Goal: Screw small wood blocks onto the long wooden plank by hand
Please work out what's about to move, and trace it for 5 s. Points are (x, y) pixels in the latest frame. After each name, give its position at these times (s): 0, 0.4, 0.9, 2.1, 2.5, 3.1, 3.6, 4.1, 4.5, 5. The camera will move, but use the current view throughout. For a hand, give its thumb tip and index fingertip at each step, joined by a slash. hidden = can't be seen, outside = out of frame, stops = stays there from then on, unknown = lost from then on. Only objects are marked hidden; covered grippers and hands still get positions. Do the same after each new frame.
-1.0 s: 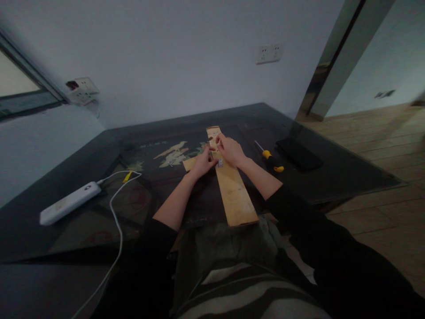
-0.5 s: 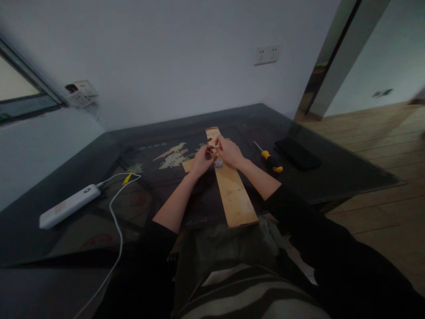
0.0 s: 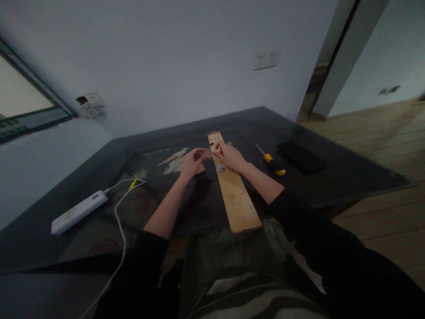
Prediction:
small wood block: (199, 169) (199, 169) (199, 169) (199, 169) (199, 169) (199, 169) (199, 169) (199, 169) (193, 170) (154, 163)
small metal hinge: (220, 168) (220, 168) (220, 168) (219, 167) (214, 170) (182, 175) (174, 179) stops
left hand: (203, 158)/(204, 152) (169, 163)/(167, 163) (168, 170)/(169, 169) (190, 167)/(193, 165) (207, 171)/(207, 165) (184, 174)/(185, 172) (177, 179)/(177, 177) (183, 169)/(183, 166) (198, 175)/(197, 165) (166, 166)/(160, 162)
right hand: (213, 153)/(215, 151) (215, 158)/(217, 160) (215, 159)/(216, 159) (219, 173)/(222, 170) (211, 168)/(213, 166) (206, 163)/(209, 167) (208, 163)/(211, 167) (209, 163)/(211, 166) (210, 163)/(211, 165) (216, 181)/(213, 177)

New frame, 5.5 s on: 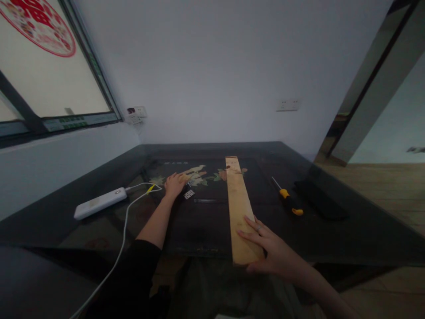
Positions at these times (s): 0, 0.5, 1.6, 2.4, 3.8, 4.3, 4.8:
long wooden plank: (240, 203) (222, 196) (211, 191) stops
small wood block: (184, 178) (184, 177) (197, 175) (196, 175) (200, 173) stops
yellow and black screwdriver: (286, 197) (286, 197) (286, 197) (286, 196) (221, 176) (219, 180) (215, 181)
left hand: (186, 179)/(183, 175) (183, 181)/(184, 180) (196, 175)/(198, 175) (189, 182)/(189, 181) (197, 183)/(200, 180) (199, 184)/(202, 181) (201, 177)/(203, 178)
right hand: (247, 275)/(239, 232) (217, 256)/(216, 221) (198, 247)/(201, 216) (286, 204)/(281, 192) (221, 184)/(215, 177) (219, 188)/(213, 181) (216, 188)/(210, 181)

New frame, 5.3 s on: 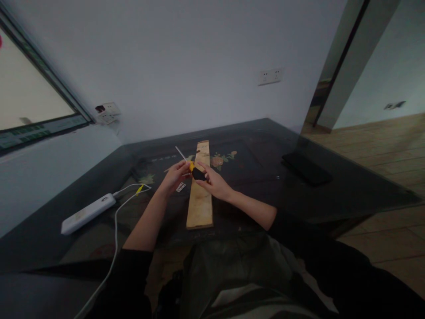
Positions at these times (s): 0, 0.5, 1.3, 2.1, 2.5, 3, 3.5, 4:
yellow and black screwdriver: (193, 168) (172, 183) (180, 187) (180, 186) (176, 183) stops
left hand: (190, 163)/(193, 166) (174, 179)/(171, 182) (184, 182)/(177, 175) (181, 180)/(175, 173) (177, 177)/(171, 172) (176, 175)/(170, 173) (174, 175)/(170, 175) (169, 171)/(169, 173)
right hand: (197, 181)/(196, 162) (197, 181)/(195, 173) (199, 182)/(197, 178) (199, 182)/(197, 180) (198, 183)/(198, 181) (199, 183)/(198, 181) (202, 180)/(201, 178) (236, 158)/(239, 163)

